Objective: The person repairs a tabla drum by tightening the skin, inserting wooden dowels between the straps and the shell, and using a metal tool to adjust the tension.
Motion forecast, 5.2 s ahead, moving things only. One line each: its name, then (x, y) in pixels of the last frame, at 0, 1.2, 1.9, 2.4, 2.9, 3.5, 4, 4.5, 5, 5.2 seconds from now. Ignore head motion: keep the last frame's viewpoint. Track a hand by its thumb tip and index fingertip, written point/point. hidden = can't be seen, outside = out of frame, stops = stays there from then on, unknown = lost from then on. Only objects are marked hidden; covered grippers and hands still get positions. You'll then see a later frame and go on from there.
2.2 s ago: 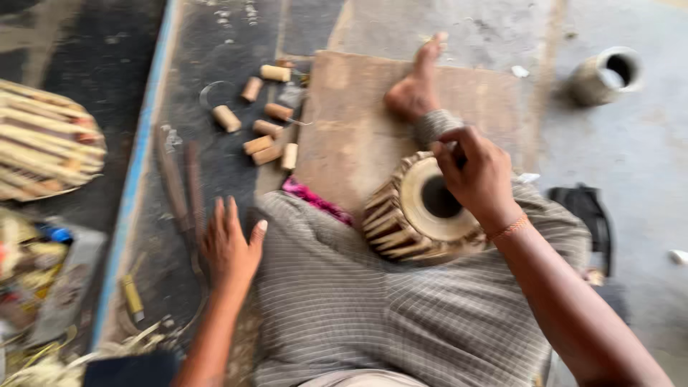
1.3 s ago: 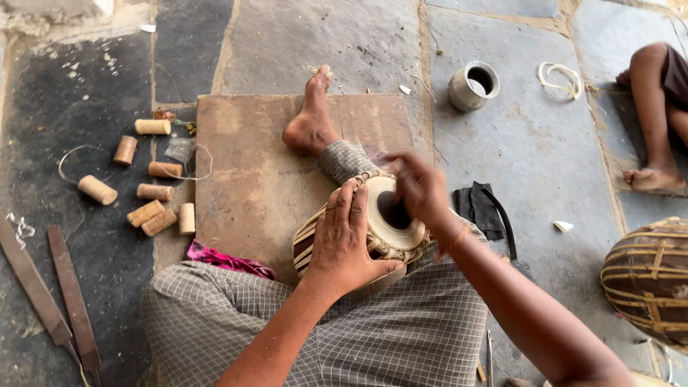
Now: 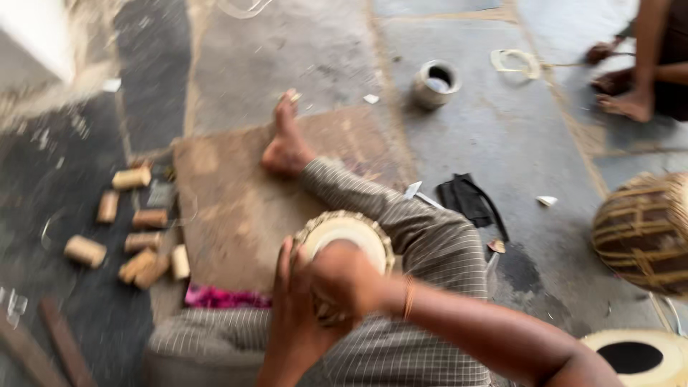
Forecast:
small tabla drum with pale straps: (342, 263) (347, 254) (337, 266) (344, 255) (336, 263) (336, 265) (324, 266) (339, 272) (336, 288) (339, 303)
left hand: (362, 318)/(297, 246) (350, 296)/(307, 229) (349, 300)/(306, 228) (363, 302)/(305, 230) (363, 313)/(304, 236) (364, 313)/(307, 235) (380, 277)/(315, 207) (375, 289)/(314, 216) (356, 341)/(277, 282) (357, 322)/(299, 303)
right hand: (313, 281)/(300, 264) (308, 265)/(306, 247) (327, 221)/(323, 197) (324, 265)/(316, 252) (345, 211)/(333, 209) (315, 203)/(317, 197) (321, 178)/(314, 185) (327, 206)/(315, 193) (312, 249)/(309, 235) (318, 352)/(316, 291)

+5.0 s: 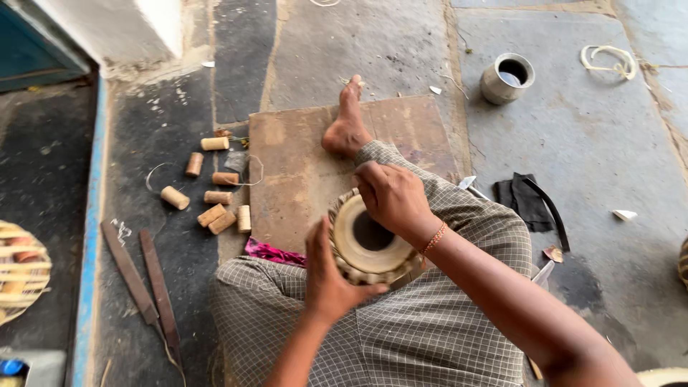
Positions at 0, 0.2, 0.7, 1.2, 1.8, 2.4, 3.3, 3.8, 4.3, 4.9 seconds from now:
small tabla drum with pale straps: (373, 239) (373, 246) (369, 241) (345, 210) (325, 204) (312, 194) (332, 225) (344, 204) (326, 190) (321, 192)
left hand: (385, 287)/(323, 221) (388, 274)/(339, 242) (371, 214)/(358, 204) (388, 211)/(389, 207) (340, 140)/(333, 139) (334, 124)/(332, 131) (344, 179)/(337, 178) (357, 180)/(355, 180) (338, 182)/(335, 171) (322, 173)/(320, 168)
right hand: (356, 202)/(355, 190) (350, 276)/(355, 225) (400, 248)/(418, 206) (351, 267)/(392, 194) (330, 243)/(357, 160) (318, 238)/(343, 156) (347, 267)/(363, 181) (343, 258)/(380, 173) (328, 240)/(360, 156) (324, 240)/(352, 154)

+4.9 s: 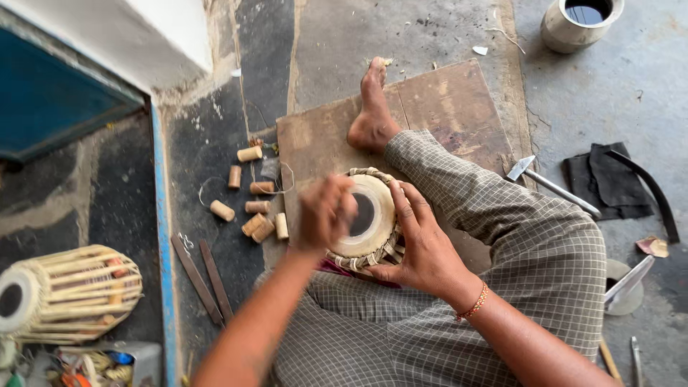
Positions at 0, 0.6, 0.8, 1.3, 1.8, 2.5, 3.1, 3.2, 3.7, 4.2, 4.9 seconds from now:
left hand: (361, 202)/(360, 193) (363, 187)/(355, 179) (382, 210)/(373, 200) (379, 207)/(372, 209) (376, 196)/(364, 192) (385, 216)/(377, 204) (383, 203)/(380, 194) (366, 174)/(361, 164) (349, 188)/(352, 183) (374, 194)/(369, 185) (345, 173)/(349, 168)
right hand: (367, 274)/(393, 180) (364, 274)/(397, 185) (365, 273)/(399, 183) (366, 272)/(400, 183) (366, 275)/(399, 186) (365, 274)/(400, 186) (375, 270)/(385, 173) (366, 276)/(382, 178) (363, 265)/(382, 170) (363, 263)/(387, 165) (366, 268)/(393, 169)

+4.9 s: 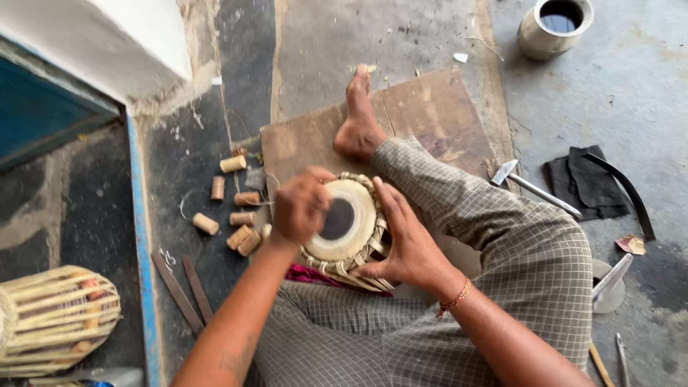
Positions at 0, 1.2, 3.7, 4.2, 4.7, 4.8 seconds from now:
left hand: (330, 184)/(334, 177) (362, 182)/(357, 185) (529, 239)/(521, 232) (585, 258)/(572, 250) (549, 242)/(534, 235) (529, 232)/(514, 225)

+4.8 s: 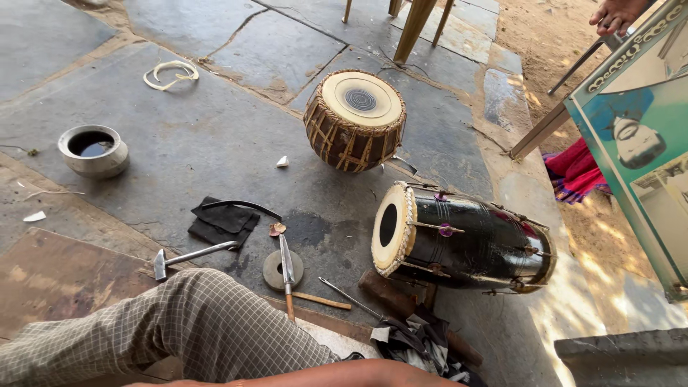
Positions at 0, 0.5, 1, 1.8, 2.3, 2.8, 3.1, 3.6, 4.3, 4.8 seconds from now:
left hand: (178, 309)/(166, 316) (66, 371)/(55, 384) outside outside outside outside outside outside/(11, 385) outside/(6, 384) outside
right hand: outside (252, 308)/(219, 283) outside/(70, 382) outside (61, 364)/(13, 365) (49, 341)/(22, 342) (13, 339)/outside outside outside outside

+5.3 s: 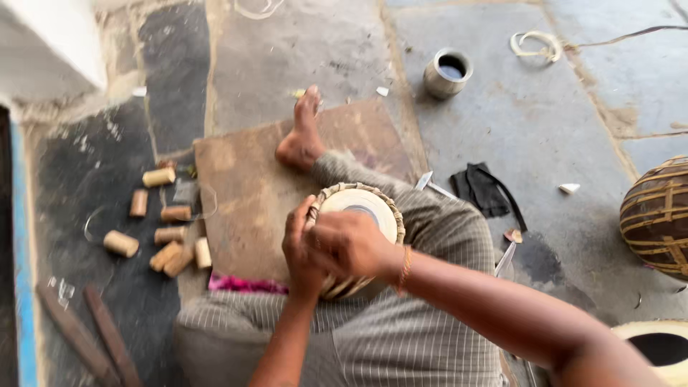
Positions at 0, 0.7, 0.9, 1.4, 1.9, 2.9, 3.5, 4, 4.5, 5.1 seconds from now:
small tabla drum with pale straps: (355, 239) (337, 256) (337, 256) (337, 256) (337, 256) (337, 256) (330, 234) (288, 151) (275, 164) (301, 180)
smooth black polishing stone: hidden (431, 214) (436, 199) (548, 257) (541, 273) (528, 307) stops
pale wooden dowel: (202, 253) (202, 253) (202, 253) (202, 253) (202, 253) (371, 354) (467, 333) (501, 246) hidden hidden
small metal hammer: (439, 189) (439, 189) (439, 189) (439, 189) (439, 189) (439, 189) (439, 189) (439, 189) (487, 201) (656, 280)
left hand: (309, 223)/(310, 199) (357, 317)/(327, 269) (354, 321)/(323, 272) (346, 329)/(315, 278) (334, 336)/(296, 286) outside/(279, 334) (324, 269)/(299, 256) (294, 175)/(265, 176) (268, 193)/(245, 180) (321, 193)/(278, 149)
right hand: (334, 228)/(329, 213) (445, 177)/(427, 185) (441, 178)/(423, 181) (274, 131)/(292, 105) (287, 124)/(311, 97) (332, 317)/(318, 300) (467, 331)/(464, 310) (480, 240)/(491, 230) (304, 87)/(299, 94) (675, 233)/outside

